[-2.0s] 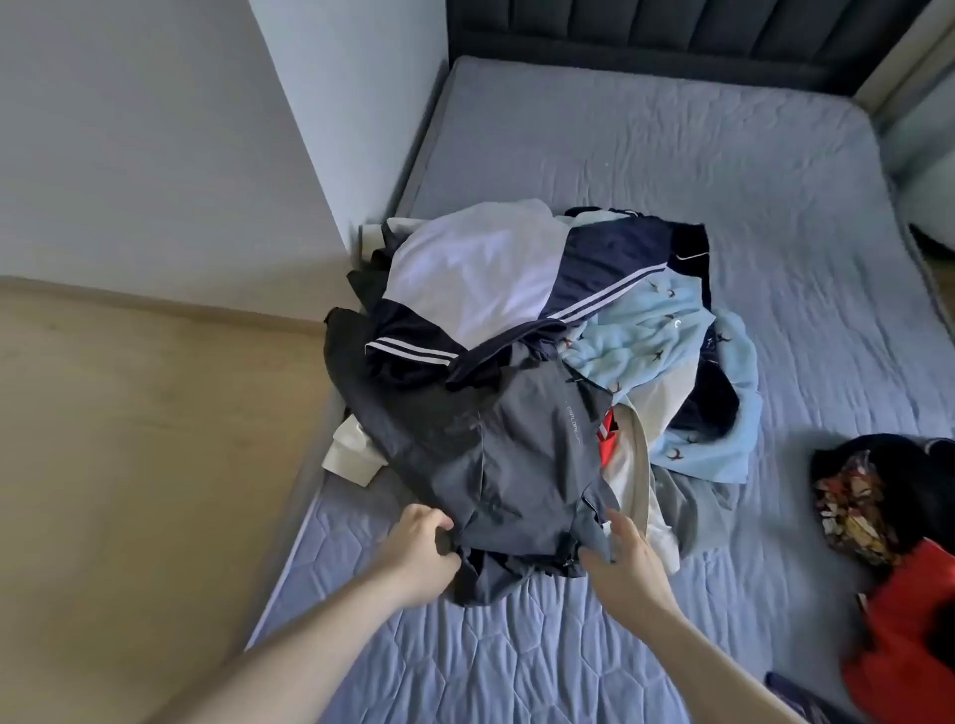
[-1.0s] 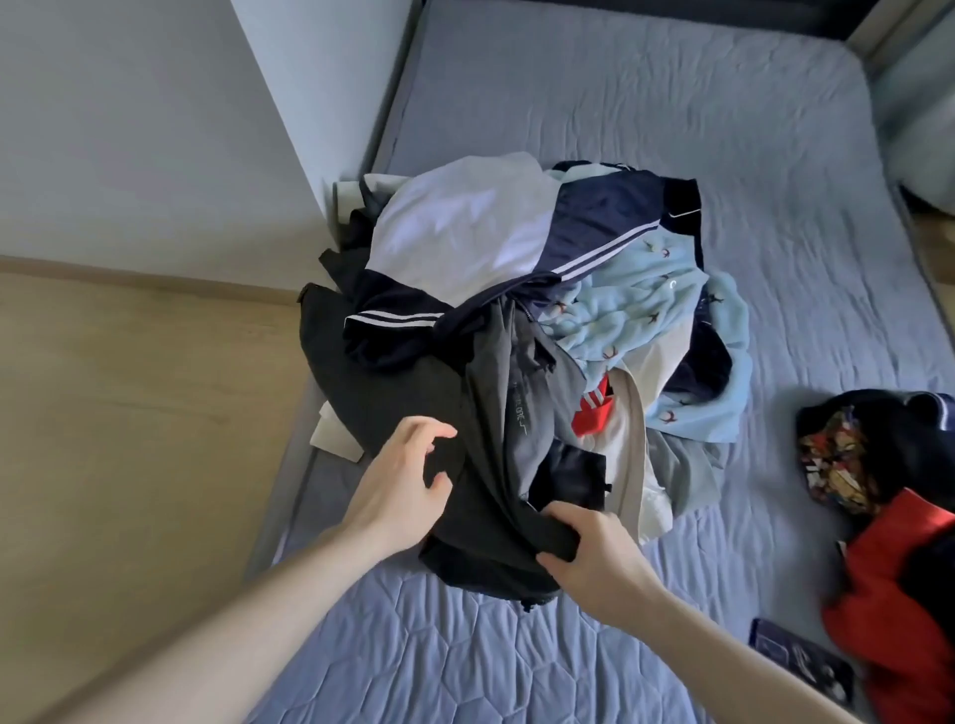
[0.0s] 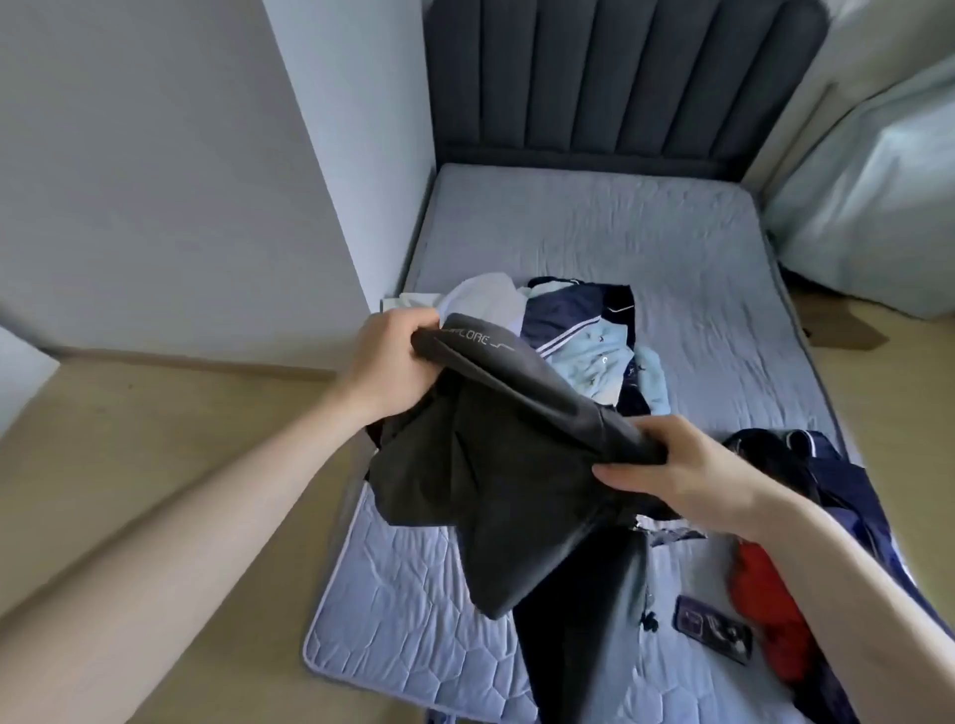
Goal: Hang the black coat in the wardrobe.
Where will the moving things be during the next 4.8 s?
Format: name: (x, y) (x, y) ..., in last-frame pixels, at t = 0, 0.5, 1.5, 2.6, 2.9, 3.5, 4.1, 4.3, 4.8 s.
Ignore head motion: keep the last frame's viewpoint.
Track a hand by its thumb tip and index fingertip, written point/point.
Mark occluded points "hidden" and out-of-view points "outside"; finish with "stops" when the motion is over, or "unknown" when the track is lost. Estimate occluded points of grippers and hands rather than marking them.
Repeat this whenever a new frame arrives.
black coat: (530, 493) (301, 279) outside outside outside outside outside outside outside
left hand: (434, 351)/(424, 359) outside unknown

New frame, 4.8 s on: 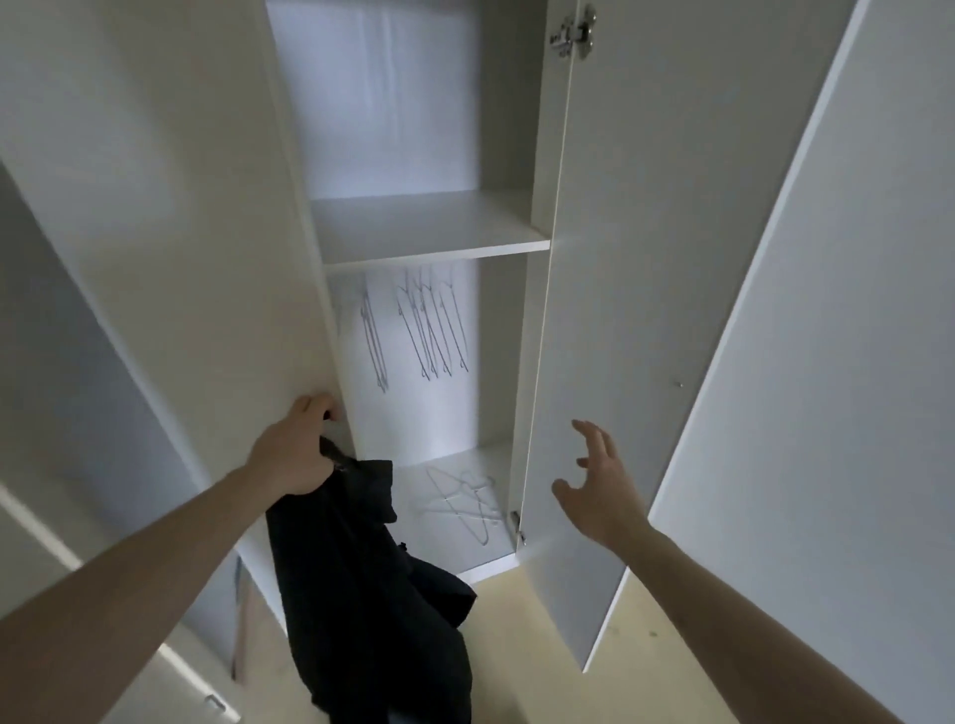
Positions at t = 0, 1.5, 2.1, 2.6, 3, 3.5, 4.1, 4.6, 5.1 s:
black coat: (370, 605) outside (434, 615) (412, 627) (363, 575) (316, 495) (350, 428) (367, 420) (333, 496)
white wardrobe door, left-hinged: (216, 313) outside stops
white wire hanger: (455, 321) (455, 321) (455, 321) (455, 321) (455, 321) (455, 321) (449, 317) (458, 299) (490, 348)
left hand: (321, 462)/(336, 423) (269, 599)/(267, 548) (324, 537)/(304, 488) (449, 542)/(410, 493) (376, 431)/(375, 455) (328, 365)/(333, 389) (319, 363)/(329, 376) (321, 356)/(335, 368) (306, 393)/(313, 411)
right hand: (552, 482)/(571, 424) (391, 633)/(356, 534) (463, 437)/(470, 470) (432, 413)/(430, 432) (413, 417)/(403, 425) (462, 372)/(475, 363) (451, 342)/(459, 339) (471, 311)/(462, 320) (506, 387)/(493, 390)

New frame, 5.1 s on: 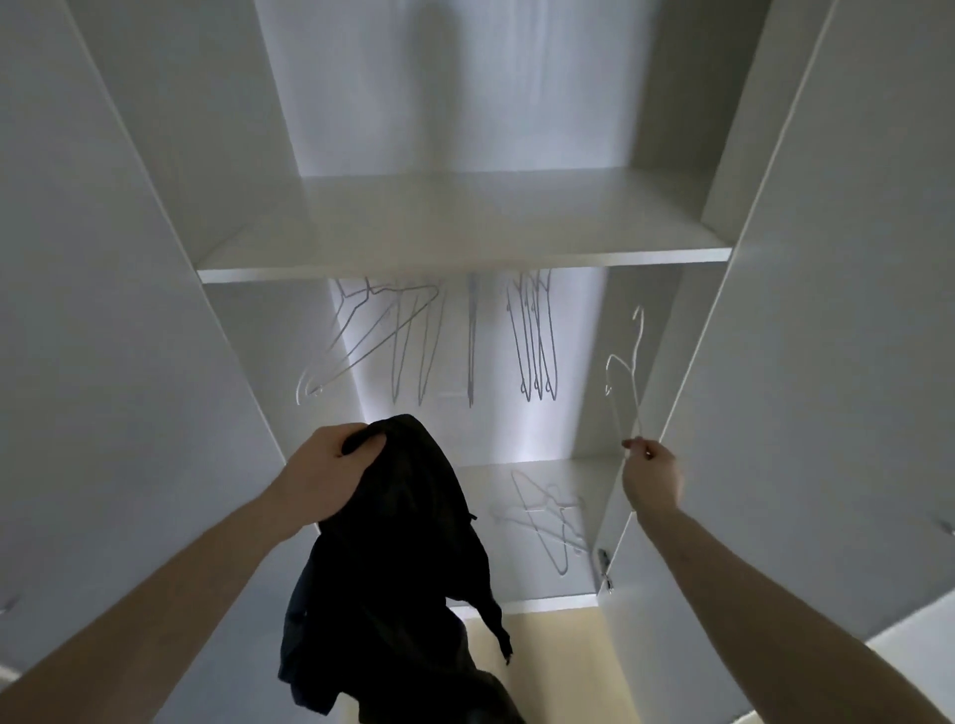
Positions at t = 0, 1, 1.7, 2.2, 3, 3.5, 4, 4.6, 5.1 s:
black coat: (391, 575) outside (244, 708) outside outside outside (241, 708) outside outside
white wire hanger: (627, 391) outside outside (456, 662) outside (520, 678) (499, 569) (474, 578) (473, 628)
left hand: (382, 430)/(388, 453) (265, 449)/(272, 477) (241, 400)/(235, 451) (246, 400)/(305, 437) outside (271, 513)/(170, 525) (195, 423)/(61, 445) (265, 412)/(181, 458) (252, 432)/(221, 387)
right hand: (639, 446)/(621, 444) outside outside (565, 685)/outside (625, 667)/(576, 719) (789, 716)/(775, 658) (545, 650)/(523, 640) (517, 618)/(549, 470) (486, 476)/(501, 550)

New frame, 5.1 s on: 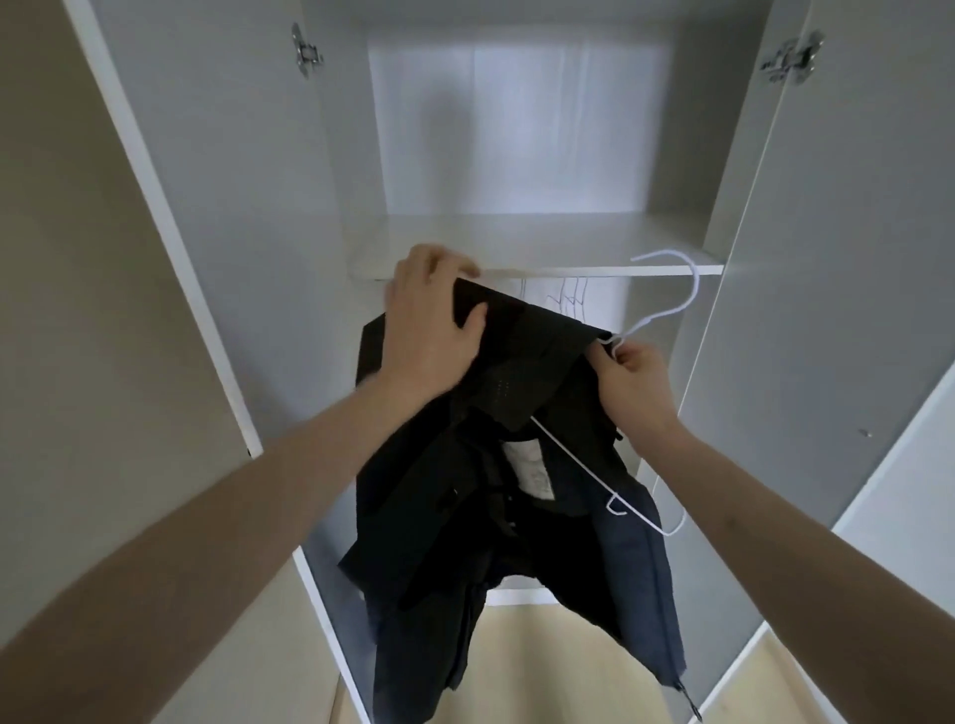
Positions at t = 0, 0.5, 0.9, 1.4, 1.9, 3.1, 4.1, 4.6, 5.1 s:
black coat: (492, 485) (498, 435) (588, 468) (558, 510) (509, 506) (506, 474) (475, 457) (452, 427) (490, 456)
white wire hanger: (582, 411) (588, 401) (725, 413) (723, 414) (726, 472) (590, 410) (589, 390) (550, 331) (539, 352)
left hand: (482, 311)/(472, 289) (545, 451)/(476, 473) (453, 420)/(462, 420) (414, 431)/(405, 455) (494, 250)/(479, 279) (569, 278)/(519, 302) (494, 255)/(501, 260) (427, 213)/(440, 216) (424, 247)/(424, 257)
right hand: (588, 339)/(593, 379) (598, 313)/(598, 351) (744, 328)/(759, 358) (739, 338)/(746, 350) (717, 412)/(729, 440) (605, 341)/(587, 360) (605, 495)/(603, 467) (536, 521)/(527, 475) (661, 406)/(658, 405)

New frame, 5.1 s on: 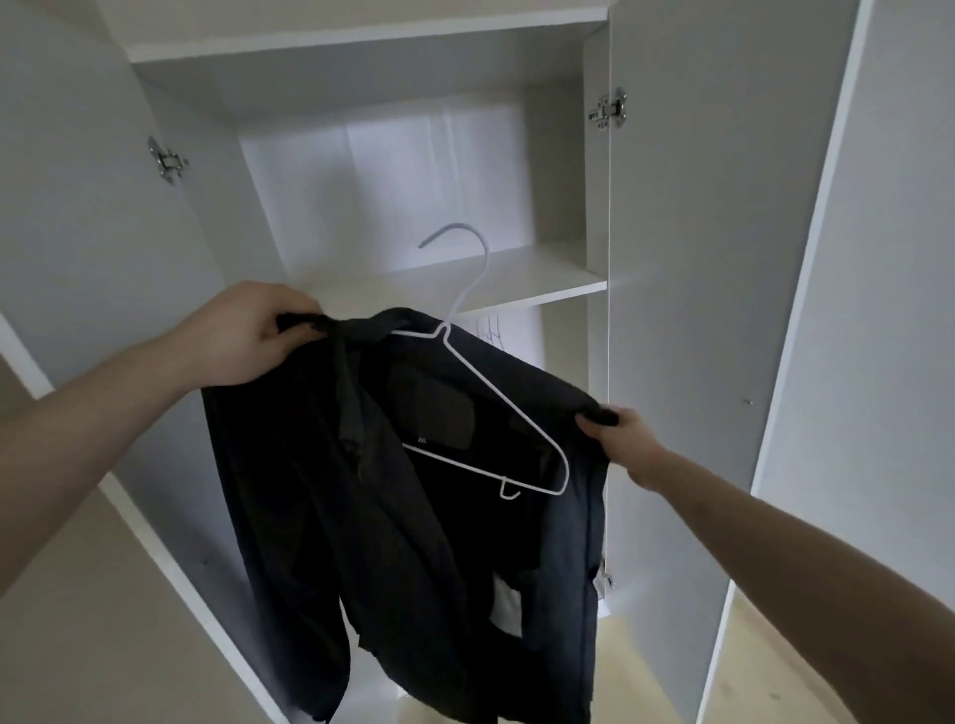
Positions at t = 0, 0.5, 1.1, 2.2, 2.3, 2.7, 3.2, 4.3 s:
black coat: (425, 515) (422, 518) (457, 504) (557, 558) (572, 552) (608, 500) (585, 439) (556, 410)
white wire hanger: (448, 403) (410, 350) (455, 375) (542, 436) (553, 431) (588, 375) (580, 333) hidden
left hand: (313, 330)/(315, 340) (313, 354)/(319, 363) (343, 365)/(354, 371) (485, 449)/(501, 434) (491, 445)/(507, 431) (485, 380)/(495, 367) (445, 299)/(444, 286) (436, 307)/(424, 304)
right hand: (576, 422)/(574, 422) (419, 404)/(422, 410) (548, 384)/(586, 414) (614, 480)/(620, 512) (622, 480)/(628, 512) (624, 435)/(634, 460) (599, 379)/(601, 395) (560, 333)/(561, 342)

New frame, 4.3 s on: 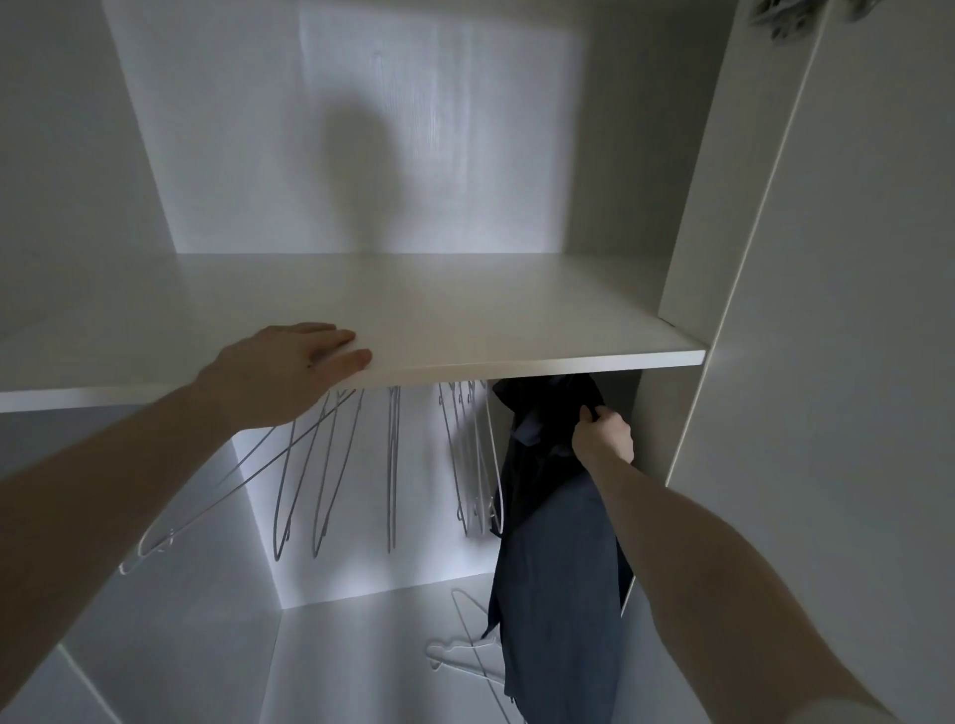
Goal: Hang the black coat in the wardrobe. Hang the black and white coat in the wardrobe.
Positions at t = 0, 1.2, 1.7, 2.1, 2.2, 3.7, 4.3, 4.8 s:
black coat: (558, 545) (536, 550) (520, 528) stops
white wire hanger: (491, 455) (491, 455) (491, 455) (491, 455) (491, 455) (486, 465) (495, 468) outside
left hand: (364, 347)/(352, 328) (360, 352)/(349, 331) (354, 350)/(346, 340) (443, 630)/(465, 578) outside/(507, 709) (377, 514)/(386, 497) (404, 544)/(410, 526) outside
right hand: (588, 412)/(586, 425) (563, 493)/(582, 461) (535, 555)/(553, 517) outside outside (494, 500)/(500, 496) (535, 542)/(513, 549) outside

